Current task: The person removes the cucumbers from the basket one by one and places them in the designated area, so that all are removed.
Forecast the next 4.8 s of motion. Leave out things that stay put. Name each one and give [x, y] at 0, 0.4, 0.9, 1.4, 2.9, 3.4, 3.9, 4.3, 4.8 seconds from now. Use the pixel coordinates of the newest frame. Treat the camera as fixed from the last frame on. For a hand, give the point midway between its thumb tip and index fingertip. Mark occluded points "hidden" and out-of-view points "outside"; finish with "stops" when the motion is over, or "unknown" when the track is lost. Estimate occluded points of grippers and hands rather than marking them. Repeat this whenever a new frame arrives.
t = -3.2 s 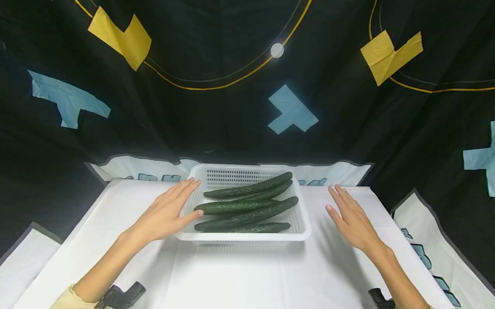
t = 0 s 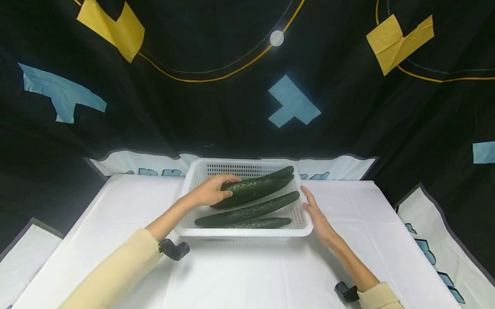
dark green cucumber: [244, 187] [237, 174] [193, 178] [155, 190] [148, 224] [144, 225] stops
left hand: [231, 186] [224, 176] [189, 176] [153, 187] [146, 213] [143, 213] [140, 208] [160, 189] [213, 186]

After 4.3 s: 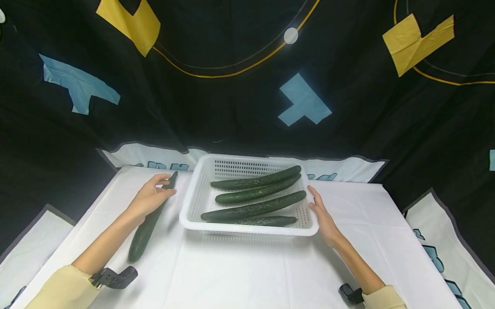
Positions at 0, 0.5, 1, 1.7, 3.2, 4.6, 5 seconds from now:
dark green cucumber: [256, 209] [256, 209] [256, 209] [256, 209] [202, 163] [129, 218] [133, 217]
left hand: [168, 183] [221, 182] [245, 198] [252, 207] [199, 159] [131, 203] [134, 203]

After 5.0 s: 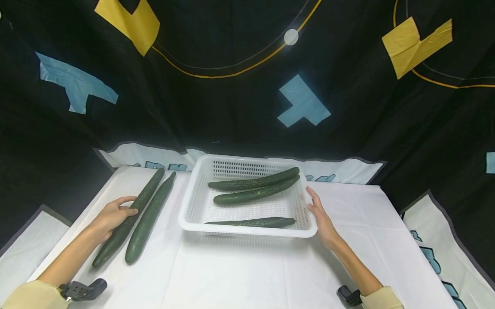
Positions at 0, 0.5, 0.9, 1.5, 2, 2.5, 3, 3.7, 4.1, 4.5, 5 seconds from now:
dark green cucumber: [254, 222] [254, 222] [254, 222] [254, 222] [254, 222] [254, 222] [251, 219] [223, 176] [159, 180] [123, 198] [118, 210]
left hand: [131, 204] [133, 200] [149, 180] [232, 193] [250, 214] [250, 221] [250, 218] [225, 168] [164, 168] [129, 182] [122, 195]

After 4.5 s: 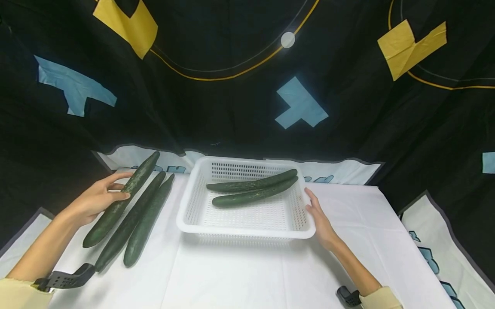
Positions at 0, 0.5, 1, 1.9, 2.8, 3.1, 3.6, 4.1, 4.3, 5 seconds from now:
dark green cucumber: [121, 200] [117, 212] [118, 217] stops
left hand: [128, 184] [121, 197] [122, 202] [120, 197] [210, 159] [235, 163] [250, 180] [254, 183] [256, 185] [256, 193]

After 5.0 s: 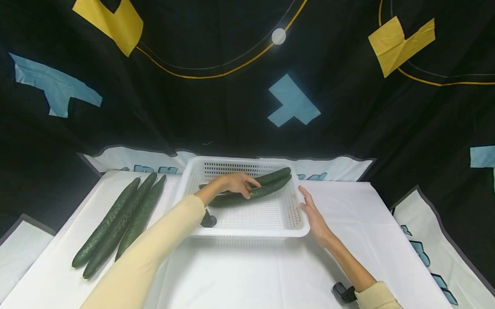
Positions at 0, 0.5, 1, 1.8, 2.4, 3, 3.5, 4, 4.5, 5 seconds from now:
dark green cucumber: [248, 194] [248, 187] [246, 175] [196, 175] [105, 204] [97, 215] [91, 223] [91, 223] [89, 223] [86, 223]
left hand: [249, 193] [248, 184] [246, 170] [196, 165] [112, 186] unknown

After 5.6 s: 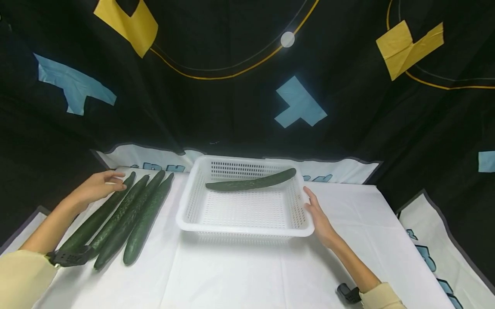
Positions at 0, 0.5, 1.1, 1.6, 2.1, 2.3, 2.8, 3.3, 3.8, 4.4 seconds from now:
dark green cucumber: [252, 184] [252, 184] [252, 184] [252, 184] [253, 183] [253, 184] [253, 184] [253, 177] [255, 153] [195, 156]
left hand: [122, 180] [193, 156] [236, 165] [249, 176] [249, 182] [250, 183] [250, 183] [248, 176] [248, 152] [194, 152]

